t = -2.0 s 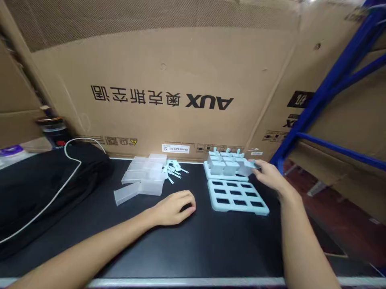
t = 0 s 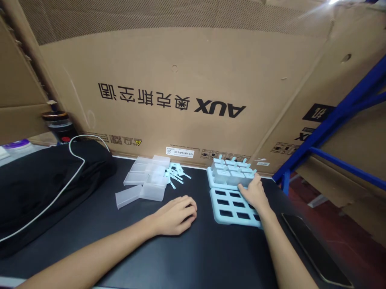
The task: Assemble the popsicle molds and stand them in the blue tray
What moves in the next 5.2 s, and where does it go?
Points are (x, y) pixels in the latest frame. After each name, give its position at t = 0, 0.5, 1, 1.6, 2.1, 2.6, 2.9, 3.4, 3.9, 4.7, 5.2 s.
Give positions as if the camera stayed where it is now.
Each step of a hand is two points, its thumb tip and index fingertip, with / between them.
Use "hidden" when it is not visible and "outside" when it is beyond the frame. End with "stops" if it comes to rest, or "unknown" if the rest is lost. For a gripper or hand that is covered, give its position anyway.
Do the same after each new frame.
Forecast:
translucent popsicle mold cup: (153, 192) (153, 192) (161, 189) (189, 192) (187, 189) (186, 193) (187, 198) (188, 206) (189, 199) (189, 201) (219, 184)
blue slotted mold lid: hidden hidden hidden (193, 164) (203, 179) (198, 192) (198, 196) (193, 196) (193, 188) (193, 193) (225, 178)
blue popsicle stick: hidden hidden hidden hidden (196, 161) (196, 161) (196, 161) (196, 161) (189, 170) (194, 182) (229, 176)
left hand: (192, 218)/(195, 218) (152, 198)/(153, 183) (158, 193)/(159, 186) (187, 184)/(192, 183) (186, 187)/(182, 175) (190, 191)/(180, 185) (194, 198)/(189, 190) (200, 207)/(195, 203) (194, 206)/(189, 185) (199, 214)/(192, 197) (198, 202)/(198, 198)
right hand: (240, 182)/(255, 173) (252, 178)/(272, 167) (181, 171)/(183, 169) (197, 165)/(197, 166) (208, 180)/(210, 177) (201, 187)/(199, 186) (200, 196)/(194, 185) (196, 186)/(189, 177) (195, 173)/(192, 174) (193, 191)/(197, 189) (228, 183)/(224, 175)

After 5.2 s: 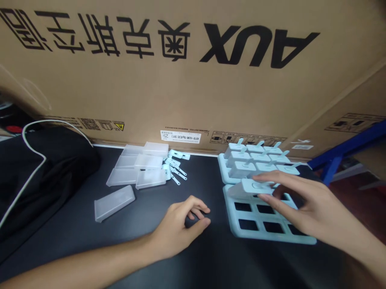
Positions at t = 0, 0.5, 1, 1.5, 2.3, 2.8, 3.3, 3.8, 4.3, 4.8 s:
blue popsicle stick: (265, 184) (260, 182) (257, 181) stops
translucent popsicle mold cup: (151, 178) (151, 178) (151, 178) (158, 178) (184, 228) (175, 222) (180, 208) (181, 212) (184, 220) (182, 246)
blue slotted mold lid: hidden hidden hidden hidden (174, 186) (173, 181) (203, 184) (203, 216) (201, 219) hidden
left hand: (208, 220)/(208, 212) (204, 219)/(208, 221) (200, 221)/(207, 219) (159, 189)/(158, 181) (192, 234)/(193, 200) (178, 191)/(183, 193) (179, 200)/(174, 198) (186, 209)/(170, 206) (194, 227)/(193, 214) (186, 248)/(205, 232)
right hand: (263, 195)/(255, 181) (258, 190)/(252, 182) (253, 187)/(257, 187) (189, 188)/(185, 180) (201, 176)/(195, 168) (175, 179)/(180, 174) (210, 181)/(211, 181) (202, 217)/(192, 197) (194, 239)/(191, 200) (190, 254)/(183, 206)

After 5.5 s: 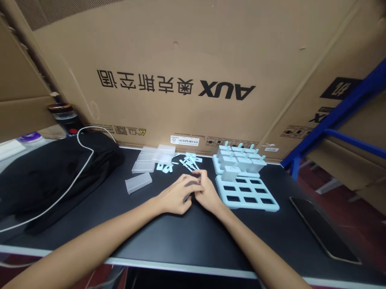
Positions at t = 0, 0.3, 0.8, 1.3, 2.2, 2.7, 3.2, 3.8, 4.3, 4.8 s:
translucent popsicle mold cup: (189, 191) (187, 197) (189, 195) (187, 180) (193, 193) (255, 173) (246, 174) (247, 177) stops
blue slotted mold lid: hidden hidden hidden (191, 181) (203, 190) (260, 168) (252, 169) (251, 171) stops
blue popsicle stick: hidden hidden (201, 177) (208, 174) (207, 187) (264, 164) (255, 165) (253, 167) stops
left hand: (189, 197)/(204, 190) (185, 203)/(199, 192) (187, 198)/(203, 195) (185, 191)/(200, 186) (191, 204)/(206, 206) (196, 209)/(207, 194) (206, 198)/(212, 180) (227, 183)/(237, 172) stops
right hand: (197, 186)/(194, 174) (197, 176)/(192, 174) (200, 181)/(198, 176) (212, 169)/(212, 167) (196, 192)/(196, 175) (259, 174)/(257, 167) (250, 172)/(246, 166) (245, 179)/(246, 168) (238, 179)/(248, 167) (238, 178)/(250, 169)

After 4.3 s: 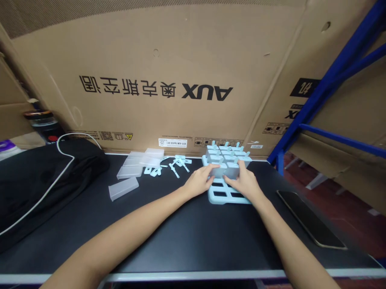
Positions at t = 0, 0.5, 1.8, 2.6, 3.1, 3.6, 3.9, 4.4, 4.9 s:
translucent popsicle mold cup: hidden hidden hidden (171, 147) (174, 182) (182, 195) (187, 204) (178, 179) (176, 186)
blue slotted mold lid: hidden hidden hidden hidden hidden (186, 161) (187, 165) (185, 174) (178, 187)
translucent popsicle mold cup: hidden hidden (152, 159) (156, 182) (164, 184) (158, 181) stops
left hand: (213, 177)/(220, 167) (214, 178)/(220, 167) (148, 165)/(148, 159) (147, 184)/(149, 181) (174, 188)/(175, 175) unknown
right hand: (225, 176)/(234, 164) (226, 175)/(236, 165) (172, 158)/(170, 154) (174, 154)/(176, 152) (181, 193)/(177, 188) (190, 167)/(188, 166) (191, 168)/(190, 166) (185, 172)/(189, 178) (186, 178)/(187, 189)

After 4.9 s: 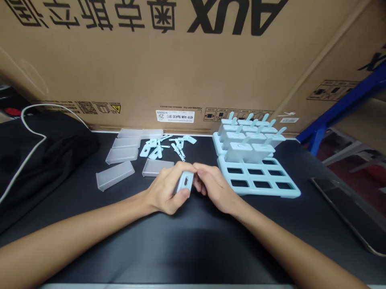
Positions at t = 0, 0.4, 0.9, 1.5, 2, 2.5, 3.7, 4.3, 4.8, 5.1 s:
translucent popsicle mold cup: (181, 181) (189, 205) (184, 189) (183, 187) (178, 184) (177, 185) (190, 182) (197, 183) (198, 185) (198, 186)
blue slotted mold lid: (185, 183) (195, 202) (190, 186) (190, 183) (183, 174) (183, 172) (192, 168) (198, 171) stops
blue popsicle stick: hidden (180, 144) (193, 143) (210, 175) (187, 168) (187, 166) (193, 161) (200, 165) stops
left hand: (192, 194)/(199, 175) (200, 211)/(207, 189) (199, 195)/(200, 181) (199, 190)/(196, 182) (187, 181)/(193, 174) (185, 173)/(194, 173) unknown
right hand: (197, 168)/(198, 184) (181, 148)/(183, 145) (196, 149)/(194, 143) (207, 178)/(202, 175) (212, 167)/(200, 165) (212, 168)/(213, 175) (195, 186)/(187, 159) (200, 177)/(191, 162) (202, 178)/(197, 158) (204, 177)/(208, 174)

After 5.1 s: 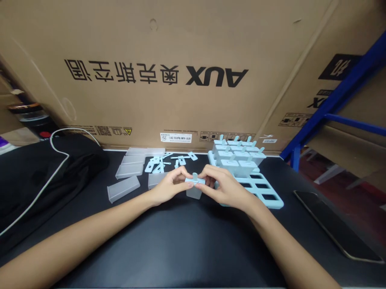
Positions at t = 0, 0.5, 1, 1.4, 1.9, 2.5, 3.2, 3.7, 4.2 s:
translucent popsicle mold cup: (194, 191) (221, 185) (263, 173) stops
blue slotted mold lid: (195, 181) (231, 178) (271, 166) (266, 166) stops
blue popsicle stick: (195, 176) (236, 175) (276, 161) (270, 160) stops
translucent popsicle mold cup: (157, 180) (157, 180) (157, 180) (157, 180) (157, 180) (170, 189) (181, 180) (186, 180) (185, 185)
blue slotted mold lid: (192, 156) (192, 156) (192, 156) (192, 156) (192, 156) (191, 156) (193, 162) (192, 176) (189, 181)
left hand: (192, 183)/(187, 181) (194, 196)/(195, 169) (196, 195)/(199, 194) (196, 194)/(199, 195) (194, 195)/(199, 196) (169, 197)/(173, 189) (183, 190)/(177, 163) (192, 193)/(185, 164) (190, 195)/(191, 169)
right hand: (198, 186)/(201, 184) (233, 187)/(229, 180) (271, 172)/(269, 169) (278, 171)/(266, 153) (271, 177)/(264, 159) (194, 166)/(194, 163) (192, 165)/(196, 163) (192, 170)/(197, 182) (187, 172)/(195, 185)

